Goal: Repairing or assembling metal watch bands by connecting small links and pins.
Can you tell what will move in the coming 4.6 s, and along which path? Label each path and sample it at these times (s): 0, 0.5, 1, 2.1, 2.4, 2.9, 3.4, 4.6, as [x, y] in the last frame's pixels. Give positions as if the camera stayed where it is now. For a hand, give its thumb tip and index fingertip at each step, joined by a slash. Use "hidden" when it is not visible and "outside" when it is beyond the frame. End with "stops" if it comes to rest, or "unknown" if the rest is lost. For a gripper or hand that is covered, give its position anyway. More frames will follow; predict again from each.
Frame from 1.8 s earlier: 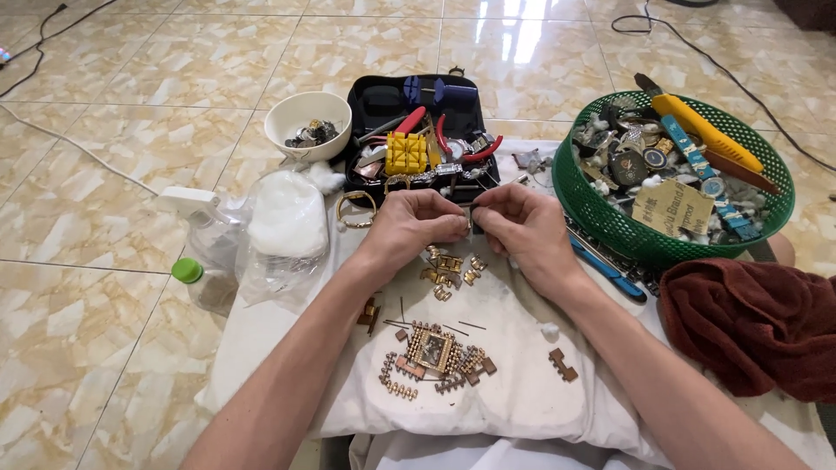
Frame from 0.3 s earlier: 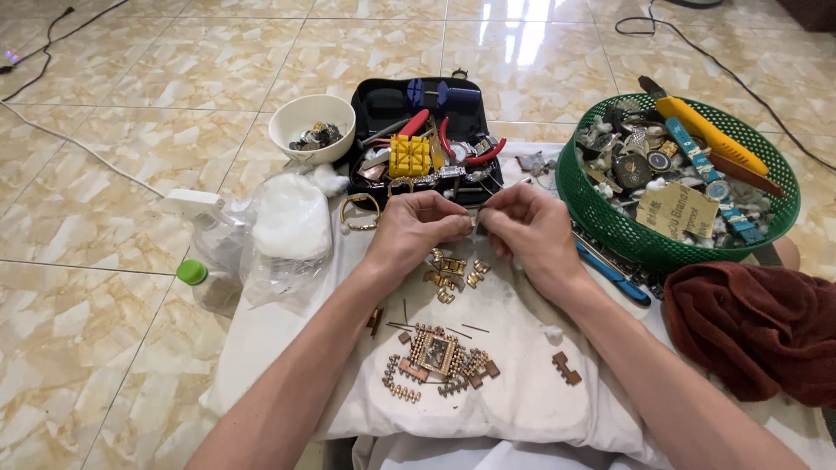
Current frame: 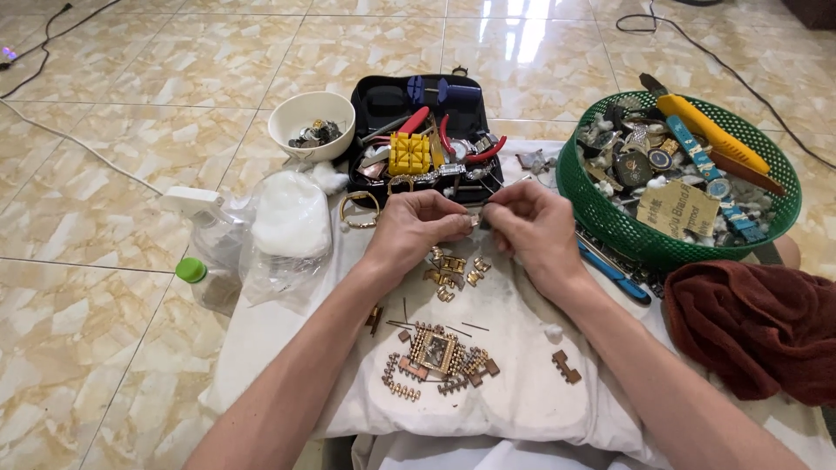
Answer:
left hand: [470, 222]/[470, 211] [468, 220]/[468, 208] [468, 221]/[470, 209] [469, 224]/[469, 213] [472, 224]/[454, 204] [476, 227]/[463, 204] stops

